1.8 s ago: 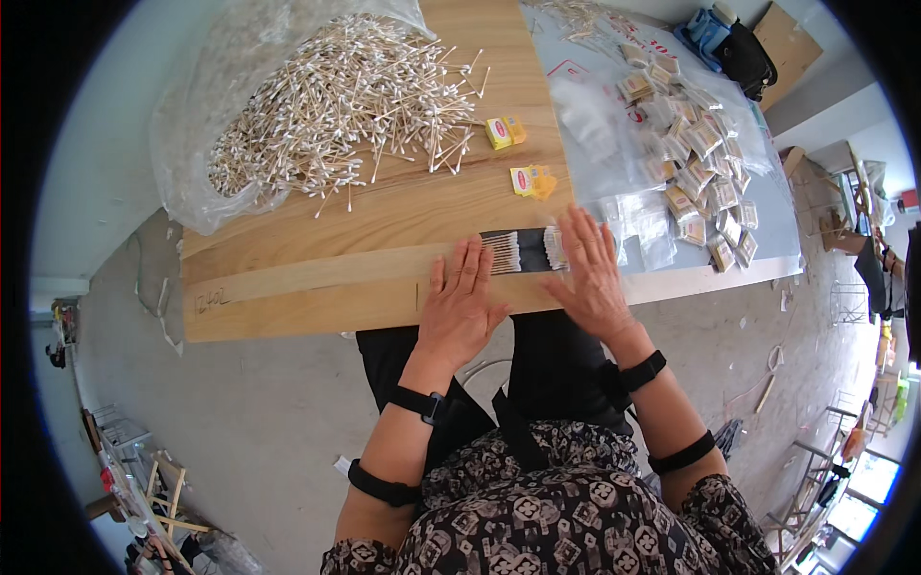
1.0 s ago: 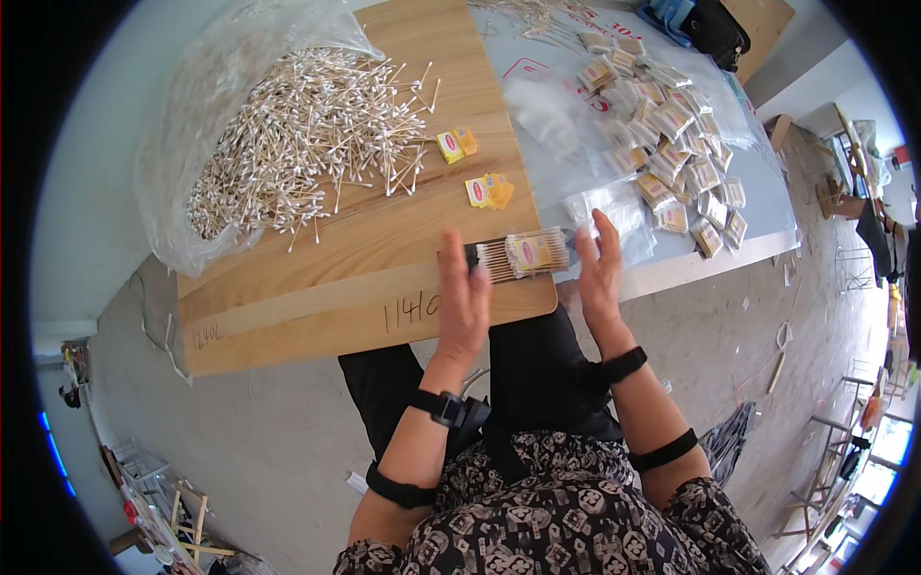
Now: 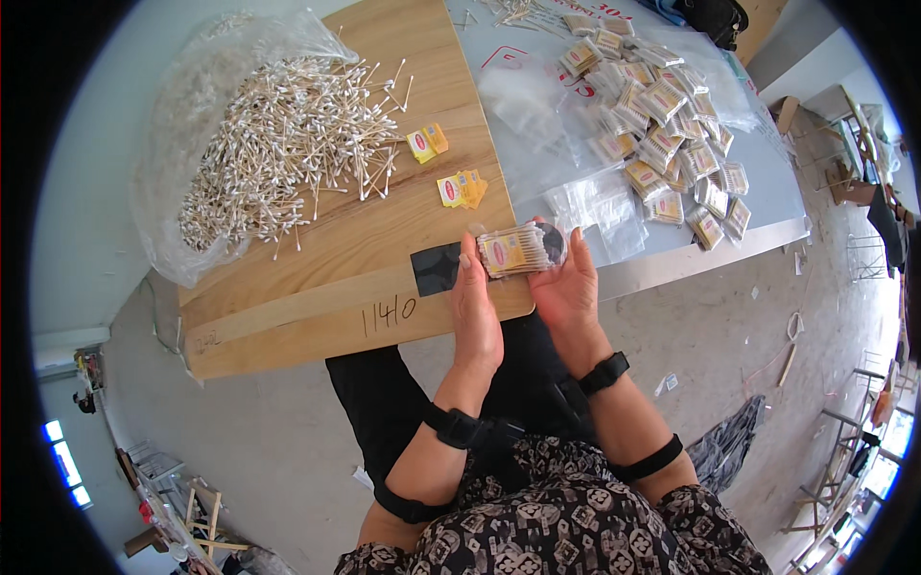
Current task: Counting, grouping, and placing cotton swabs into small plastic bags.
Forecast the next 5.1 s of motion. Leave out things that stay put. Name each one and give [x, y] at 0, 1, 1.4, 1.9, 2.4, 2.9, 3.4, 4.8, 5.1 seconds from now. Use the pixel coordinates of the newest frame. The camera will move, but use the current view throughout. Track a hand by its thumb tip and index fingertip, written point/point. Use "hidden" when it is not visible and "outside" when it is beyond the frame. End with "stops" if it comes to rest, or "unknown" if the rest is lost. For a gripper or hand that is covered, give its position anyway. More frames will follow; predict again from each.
small clear plastic bag with yellow label: [518, 249] [532, 247] stops
bundle of aligned cotton swabs: [514, 250] [532, 247] stops
left hand: [458, 254]/[470, 232] [449, 239]/[479, 234] [477, 249]/[478, 241] [498, 253]/[483, 230] [494, 251]/[483, 228] [498, 250]/[482, 225] [496, 262]/[482, 239] stops
right hand: [574, 230]/[546, 222] [518, 242]/[520, 220] [532, 240]/[531, 219] [534, 240]/[532, 221] [534, 241]/[532, 222] [533, 242]/[532, 221] [551, 231]/[548, 216] [543, 237]/[544, 219] [542, 236]/[542, 218]

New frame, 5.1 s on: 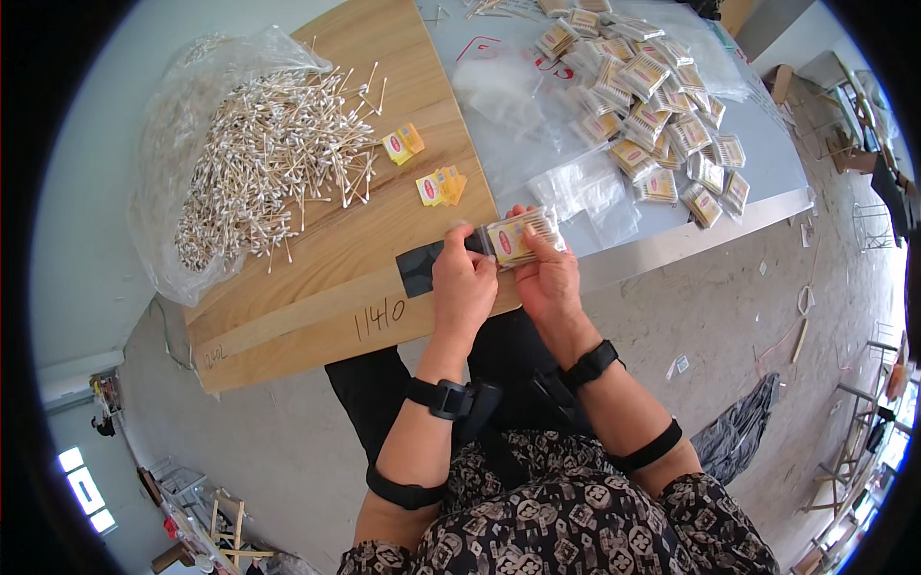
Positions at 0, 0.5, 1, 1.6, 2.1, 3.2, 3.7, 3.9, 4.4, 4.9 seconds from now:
small clear plastic bag with yellow label: [524, 236] [526, 235] [527, 237] [525, 236] [530, 236] [527, 237] [531, 236] [531, 236] [552, 229] [526, 272]
bundle of aligned cotton swabs: [524, 236] [526, 235] [527, 237] [525, 236] [530, 236] [527, 237] [531, 236] [531, 236] [552, 229] [526, 272]
left hand: [490, 260]/[470, 229] [482, 246]/[462, 222] [486, 265]/[464, 238] [494, 249]/[472, 225] [499, 257]/[486, 232] [536, 279]/[485, 235] [542, 284]/[495, 231] [543, 285]/[496, 233] [523, 276]/[482, 230] [499, 287]/[510, 267]
right hand: [529, 227]/[530, 208] [529, 228]/[529, 210] [528, 228]/[529, 209] [532, 226]/[531, 209] [539, 225]/[532, 212] [556, 211]/[538, 201] [533, 220]/[530, 202] [530, 223]/[526, 202] [555, 212]/[553, 213] [528, 238]/[519, 243]

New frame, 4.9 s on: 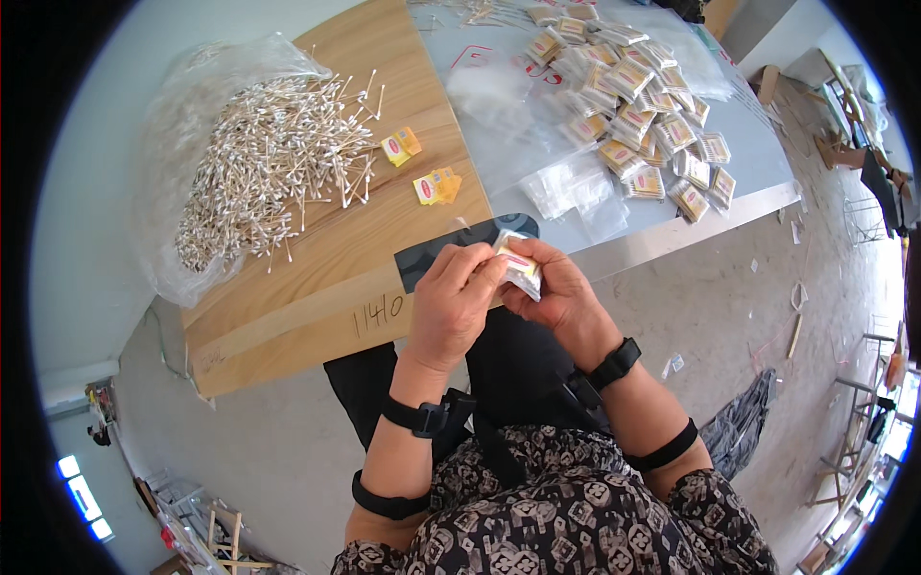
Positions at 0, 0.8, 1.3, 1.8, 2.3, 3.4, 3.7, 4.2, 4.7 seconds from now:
small clear plastic bag with yellow label: [518, 266] [431, 296] [429, 292] [429, 293] [429, 309] stops
bundle of aligned cotton swabs: [518, 266] hidden hidden [429, 293] [429, 312] stops
left hand: [493, 280]/[503, 259] [431, 303]/[424, 293] [423, 290]/[417, 293] [415, 290]/[419, 286] [408, 295]/[407, 292] [422, 301]/[420, 298] [422, 307]/[421, 304] [420, 307]/[421, 296] [409, 302]/[409, 298]
right hand: [519, 235]/[511, 240] [437, 298]/[437, 288] [434, 291]/[442, 286] [443, 287]/[439, 283] [440, 287]/[443, 285] [447, 292]/[449, 288] [442, 303]/[440, 298] [446, 296]/[444, 291] [431, 295]/[433, 288]

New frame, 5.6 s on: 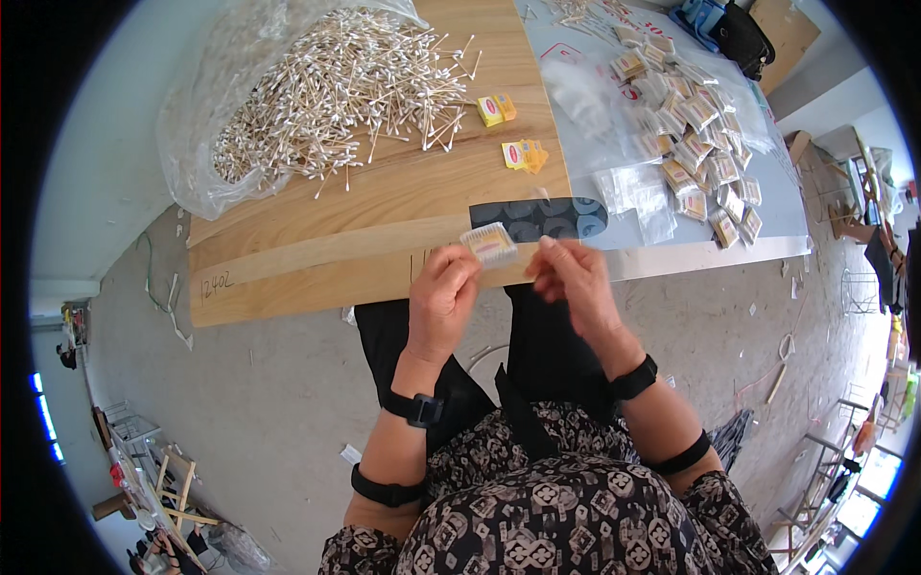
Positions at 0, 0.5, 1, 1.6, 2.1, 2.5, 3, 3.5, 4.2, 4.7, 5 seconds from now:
small clear plastic bag with yellow label: [489, 244] [488, 268] [491, 269] [490, 291] [498, 288] [508, 264] [690, 221] [742, 216] [752, 217] stops
bundle of aligned cotton swabs: [489, 244] [488, 265] [491, 266] [490, 291] [498, 288] [508, 261] [690, 219] [742, 216] [752, 217] stops
small empty clear plastic bag: hidden hidden hidden hidden hidden hidden hidden hidden [638, 201] [661, 223] [601, 259]
left hand: [469, 268]/[474, 267] [489, 302]/[488, 306] [495, 296]/[492, 299] [494, 306]/[487, 264] [512, 303]/[501, 275] [507, 306]/[503, 285] [493, 249]/[481, 256] [488, 252]/[475, 260] [502, 256]/[492, 262] [522, 251]/[515, 260] [580, 234]/[586, 256]
right hand: [540, 247]/[536, 263] [508, 295]/[511, 301] [511, 295]/[519, 303] [518, 327]/[530, 320] [516, 312]/[520, 306] [516, 304]/[523, 308] [678, 251]/[681, 258] [740, 230]/[739, 236] [624, 214]/[643, 208] [646, 244]/[655, 244] [608, 290]/[619, 282]

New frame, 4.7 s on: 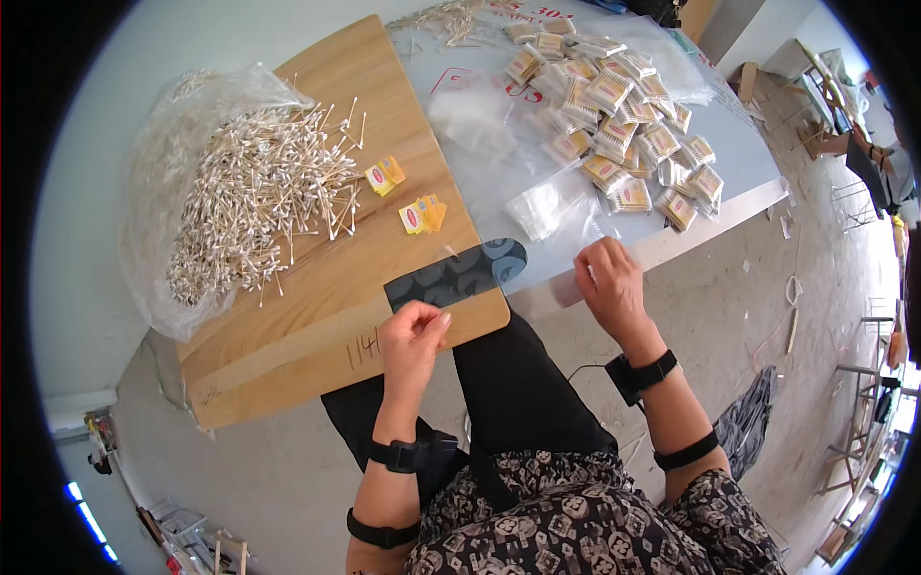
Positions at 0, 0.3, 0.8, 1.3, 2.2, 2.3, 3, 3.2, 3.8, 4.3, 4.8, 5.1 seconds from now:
small empty clear plastic bag: [593, 234] [519, 308] [497, 316] [495, 322] [530, 262] [537, 258] [554, 235] [529, 254] [496, 265] stops
left hand: [446, 313]/[443, 323] [487, 289]/[503, 307] [502, 325]/[488, 336] [494, 325]/[484, 335] [497, 259]/[491, 258] [503, 253]/[497, 252] [517, 234]/[522, 227] [496, 239]/[503, 230] [467, 246]/[461, 248] [441, 275]/[439, 258] [297, 289]/[270, 279] [333, 279]/[300, 269]
right hand: [583, 262]/[592, 260] [539, 332]/[544, 325] [494, 322]/[504, 329] [501, 318]/[501, 332] [528, 307]/[529, 327] [532, 299]/[530, 318] [542, 258]/[540, 267] [525, 268]/[523, 274] [482, 291]/[492, 302] [491, 294]/[502, 303] [451, 336]/[457, 334] [425, 334]/[429, 331]

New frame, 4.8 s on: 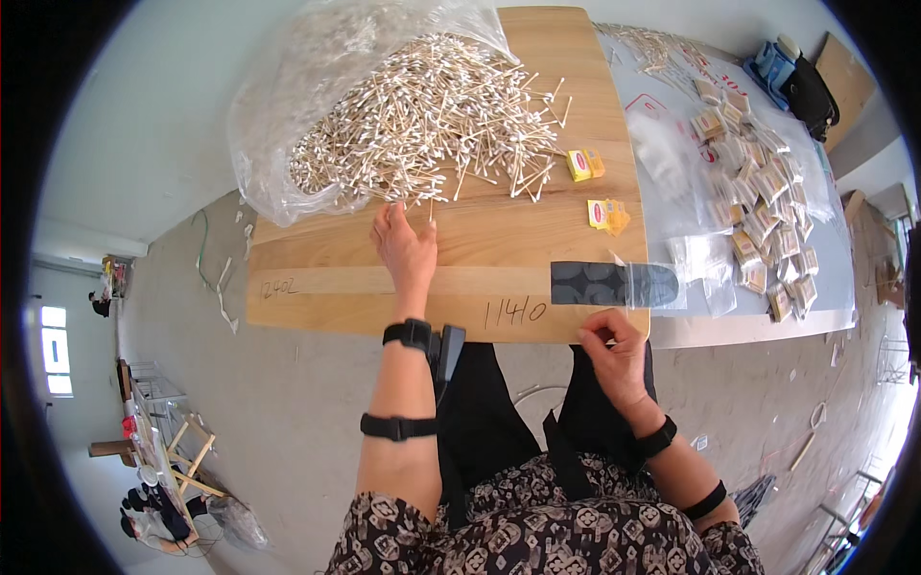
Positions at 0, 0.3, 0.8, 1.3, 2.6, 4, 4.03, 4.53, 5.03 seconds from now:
small bunch of loose cotton swabs: hidden [447, 210] [478, 270] [482, 269] [533, 280] [521, 275] stops
left hand: [431, 226]/[406, 204] [475, 233]/[443, 208] [493, 293]/[461, 246] [464, 267]/[457, 255] [543, 305]/[523, 254] [511, 305]/[502, 259] [510, 305]/[503, 259] [503, 303]/[499, 276] [513, 299]/[503, 260]
right hand: [585, 333]/[592, 333] [559, 321]/[564, 320] [530, 279]/[530, 255] [519, 271]/[519, 264] [555, 196]/[545, 189] [535, 276]/[535, 269] [532, 284]/[533, 276] [532, 299]/[533, 280] [534, 288]/[538, 272]

